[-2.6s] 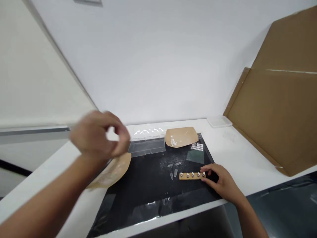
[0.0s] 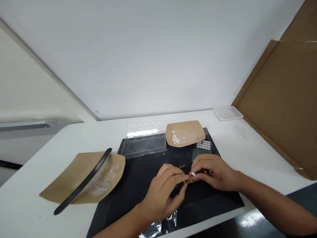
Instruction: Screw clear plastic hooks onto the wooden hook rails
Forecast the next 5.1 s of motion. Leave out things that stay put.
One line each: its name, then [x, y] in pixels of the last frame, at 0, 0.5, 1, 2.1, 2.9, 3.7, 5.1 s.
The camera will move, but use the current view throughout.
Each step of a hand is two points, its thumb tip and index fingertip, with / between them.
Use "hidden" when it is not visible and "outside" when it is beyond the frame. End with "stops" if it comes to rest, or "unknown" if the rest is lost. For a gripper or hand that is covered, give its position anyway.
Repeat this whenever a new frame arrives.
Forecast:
wooden rail with metal pegs: [195, 178] [193, 179] [193, 180] [190, 177] [190, 173] stops
small metal peg with white top: [193, 175] [190, 184] [193, 184] [190, 181] stops
right hand: [193, 177]/[191, 177] [191, 187]/[191, 187] [191, 195]/[191, 188] [192, 182]/[193, 183] [191, 183]/[193, 185] [190, 183]/[191, 185] [189, 186]/[193, 188]

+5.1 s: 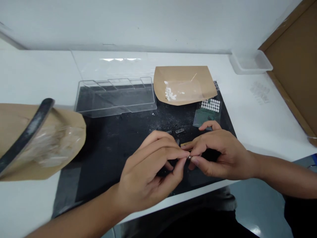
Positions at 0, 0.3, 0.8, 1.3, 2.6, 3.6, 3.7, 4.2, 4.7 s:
wooden rail with metal pegs: [192, 145] [192, 145] [192, 145] hidden [212, 156] [198, 145] [198, 145] [205, 149] [203, 150]
small metal peg with white top: [189, 157] [190, 158] [190, 155] [192, 149] hidden [201, 143] [200, 143] [206, 142] [204, 142]
left hand: [185, 158]/[192, 159] [185, 157]/[192, 158] [187, 159]/[193, 158] [186, 160]/[194, 150] [189, 156]/[197, 155] [175, 151]/[170, 119] [177, 152]/[176, 119] [185, 154]/[199, 133] [182, 153]/[190, 142]
right hand: [191, 161]/[196, 163] [191, 161]/[197, 165] [192, 159]/[197, 163] [193, 151]/[196, 157] outside [202, 142]/[199, 141] [201, 143]/[200, 142] [205, 140]/[204, 139] [202, 141]/[203, 140]

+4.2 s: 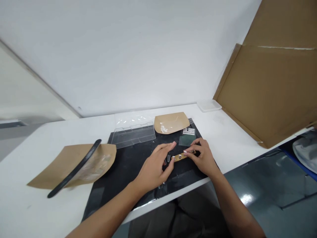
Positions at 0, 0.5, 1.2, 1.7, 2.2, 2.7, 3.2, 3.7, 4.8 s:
wooden rail with metal pegs: [184, 155] [183, 156] [183, 155] [183, 155] [183, 157] [190, 157] [236, 146] [254, 150] [261, 152]
small metal peg with white top: [185, 152] [185, 153] [184, 154] [184, 155] [184, 156] [190, 156] [236, 145] [254, 149] [261, 151]
left hand: [172, 159]/[177, 144] [169, 156]/[173, 149] [170, 156]/[175, 153] [162, 153]/[170, 139] [160, 157]/[171, 139] [163, 153]/[163, 133] [166, 154]/[174, 147] [166, 154]/[172, 150] [170, 158]/[174, 155]
right hand: [185, 152]/[185, 151] [184, 154]/[185, 153] [188, 155]/[185, 152] [190, 151]/[187, 144] [195, 155]/[194, 137] [195, 156]/[199, 139] [236, 146]/[245, 139] [254, 151]/[265, 148] [263, 155]/[281, 152]

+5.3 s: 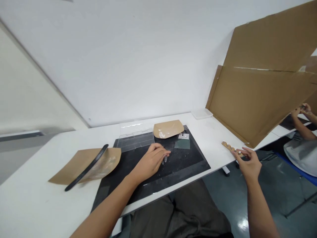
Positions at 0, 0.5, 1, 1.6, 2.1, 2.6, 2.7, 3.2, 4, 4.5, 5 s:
wooden rail with metal pegs: [233, 149] [177, 165] [166, 168] [168, 168] [144, 178] outside outside outside outside stops
small metal peg with white top: [233, 149] [178, 164] [167, 167] [168, 166] [146, 176] outside outside outside outside stops
left hand: [166, 155]/[173, 152] [169, 176]/[168, 153] [164, 172]/[163, 162] [163, 175]/[161, 166] [138, 188]/[134, 179] outside outside outside outside outside [118, 204]/[124, 188]
right hand: [235, 151]/[243, 148] [181, 167]/[188, 158] [171, 169]/[178, 159] [173, 169]/[180, 157] [173, 175]/[178, 152] [177, 165]/[178, 152] [177, 166]/[177, 153] [181, 160]/[177, 154] [199, 146]/[185, 153] [192, 152]/[181, 159] [182, 166]/[177, 165]

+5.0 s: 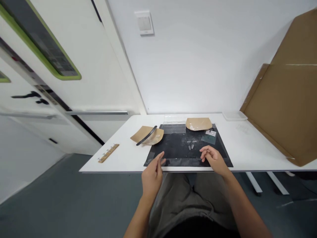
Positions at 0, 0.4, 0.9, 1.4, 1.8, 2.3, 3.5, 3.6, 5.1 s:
black curved nail file: [148, 136] [148, 136] [148, 136] [148, 136] [148, 136] [148, 136] hidden hidden [192, 130]
clear plastic nail tip: [195, 141] [195, 141] [195, 141] [195, 141] [195, 141] [193, 142] [195, 143] [195, 143] [200, 131]
left hand: [160, 161]/[163, 153] [186, 140]/[189, 137] [185, 125]/[187, 120] [182, 126]/[185, 118] [183, 126]/[184, 121] [182, 126]/[181, 122] unknown
right hand: [204, 154]/[201, 152] [198, 156]/[198, 155] [203, 145]/[190, 138] [193, 140]/[188, 140] [194, 136]/[189, 133] [194, 140]/[191, 139] [194, 140]/[198, 141] [194, 140]/[198, 141] [200, 128]/[200, 130]

